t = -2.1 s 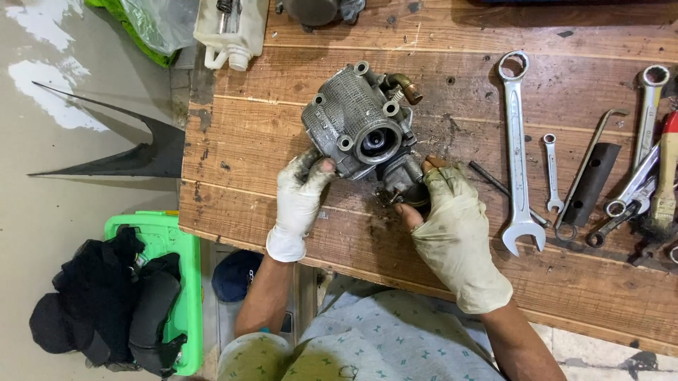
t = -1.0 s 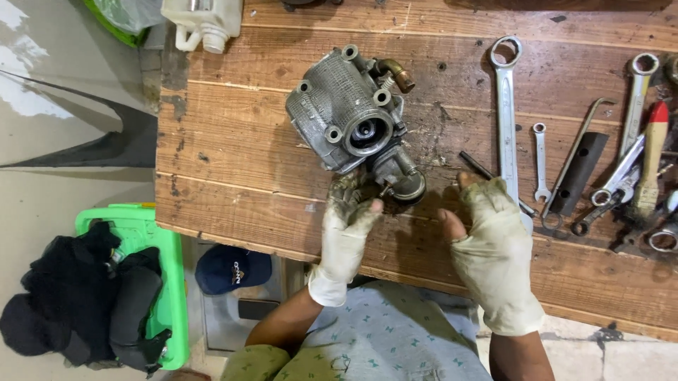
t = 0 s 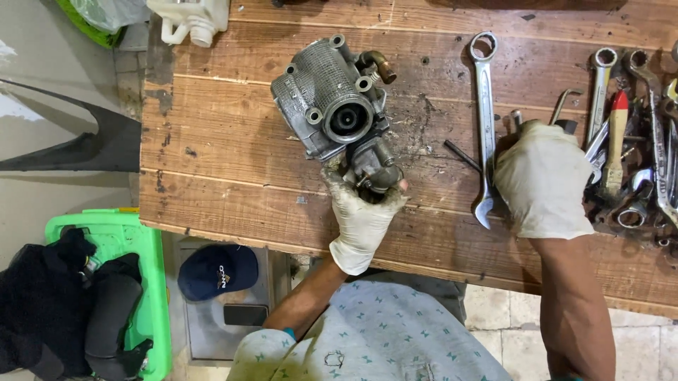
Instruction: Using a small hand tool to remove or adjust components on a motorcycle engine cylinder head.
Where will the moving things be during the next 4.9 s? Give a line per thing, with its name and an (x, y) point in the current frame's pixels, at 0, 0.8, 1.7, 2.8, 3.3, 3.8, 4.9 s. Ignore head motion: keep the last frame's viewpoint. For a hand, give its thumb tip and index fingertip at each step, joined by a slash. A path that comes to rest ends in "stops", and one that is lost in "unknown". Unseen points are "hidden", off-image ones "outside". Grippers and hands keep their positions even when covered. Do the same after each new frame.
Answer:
grey metal engine cylinder head: (334, 106) (320, 103) (318, 102) (311, 105) (315, 107) (321, 109) (330, 113)
small silver combination wrench: (518, 125) (384, 192) (371, 192) (344, 173) (439, 169) (384, 195) (425, 184)
left hand: (406, 185)/(360, 154) (365, 186)/(326, 147) (357, 176)/(327, 149) (341, 184)/(312, 144) (341, 188)/(314, 150) (356, 180)/(317, 151) (335, 196)/(322, 165)
right hand: (527, 146)/(549, 144) (383, 193)/(376, 183) (370, 191)/(371, 187) (392, 129)/(363, 142) (425, 176)/(428, 166) (373, 206)/(381, 201) (400, 184)/(406, 169)

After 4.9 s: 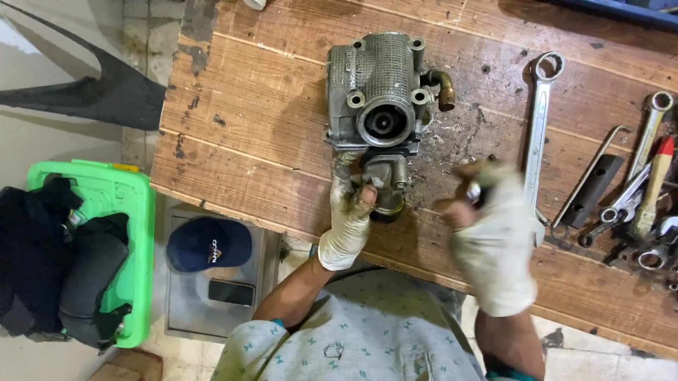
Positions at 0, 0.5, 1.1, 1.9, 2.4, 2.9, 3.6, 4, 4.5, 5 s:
grey metal engine cylinder head: (379, 103) (383, 105) (381, 106) (381, 105) (381, 104) (384, 112) (391, 121) (390, 119) (394, 114) (402, 109)
small silver combination wrench: (474, 194) (417, 224) (484, 208) (425, 204) (430, 190) (473, 223) (449, 222) (443, 224) (531, 198) (502, 183)
left hand: (370, 189)/(359, 155) (398, 198)/(368, 157) (408, 193)/(371, 147) (406, 187)/(367, 148) (398, 190)/(371, 154) (363, 191)/(372, 202) (373, 224)/(384, 214) (386, 221)/(382, 190) (408, 208)/(393, 171) (443, 206)/(433, 172)
right hand: (449, 190)/(459, 175) (413, 193)/(419, 202) (460, 199)/(456, 194) (413, 211)/(421, 203) (438, 188)/(448, 186) (440, 205)/(460, 187) (445, 195)/(453, 199) (442, 196)/(449, 197) (523, 189)/(512, 184) (506, 181)/(505, 173)

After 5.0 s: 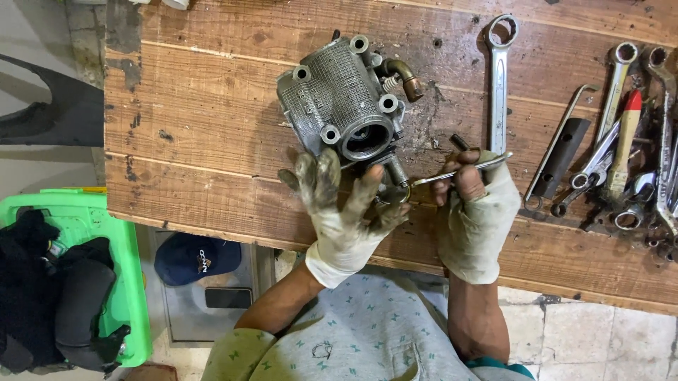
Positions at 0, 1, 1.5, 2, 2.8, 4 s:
small silver combination wrench: (462, 170) (383, 188) (461, 170) (449, 162) (362, 214) (362, 224)
left hand: (402, 204)/(381, 173) (397, 210)/(389, 184) (399, 183)/(394, 159) (398, 180)/(401, 163) stops
right hand: (465, 168)/(465, 159) (367, 209)/(359, 210) (466, 164)/(463, 154) (451, 153)/(447, 148) (374, 216)/(369, 210) (389, 210)/(377, 204)

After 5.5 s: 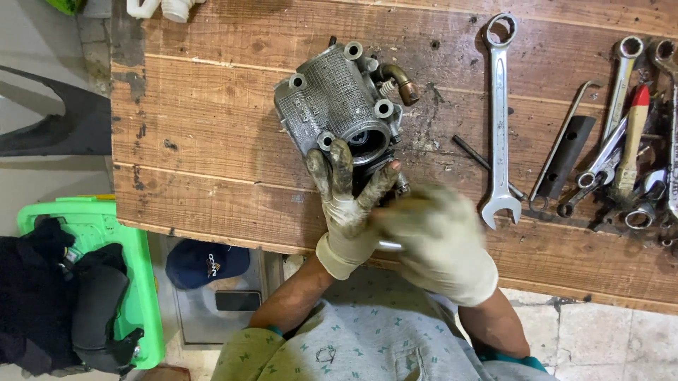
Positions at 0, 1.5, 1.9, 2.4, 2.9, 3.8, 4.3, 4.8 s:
small silver combination wrench: (391, 243) (460, 202) (411, 194) (417, 204) (410, 203) (480, 190) (465, 179) (452, 178)
left hand: (398, 184)/(399, 161) (394, 196)/(395, 169) (385, 203)/(385, 172) (386, 203)/(383, 174) (386, 203)/(386, 176) (392, 194)/(403, 180) (396, 188)/(403, 174) (400, 189)/(400, 170)
right hand: (396, 225)/(387, 222) (408, 201)/(414, 193) (410, 196)/(415, 196) (405, 191)/(414, 191) (402, 193)/(410, 191) (469, 188)/(457, 181) (481, 175)/(476, 166) (467, 174)/(458, 166)

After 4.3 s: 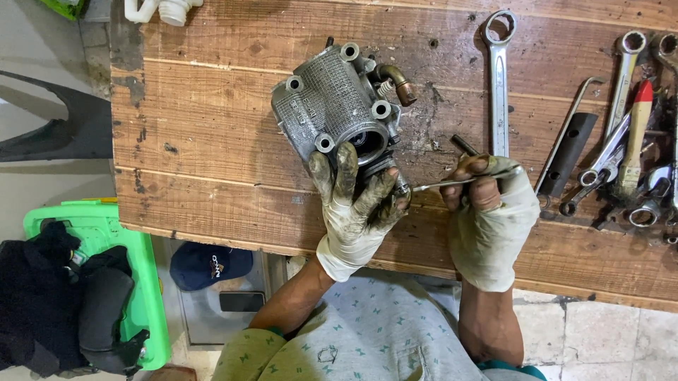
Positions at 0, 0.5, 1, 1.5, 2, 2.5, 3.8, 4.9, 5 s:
small silver combination wrench: (464, 180) (450, 180) (391, 206) (456, 187) (452, 173) (354, 225) (416, 205) stops
left hand: (395, 191)/(402, 176) (399, 191)/(398, 172) (404, 201)/(378, 164) (402, 191)/(393, 173) (399, 192)/(399, 173) (402, 197)/(400, 171) (377, 196)/(387, 173) stops
right hand: (481, 175)/(475, 167) (465, 175)/(457, 167) (388, 205)/(384, 194) (498, 178)/(480, 180) (469, 167)/(461, 157) (382, 211)/(366, 213) (405, 197)/(411, 194) (403, 196)/(409, 192) (403, 197)/(410, 188)

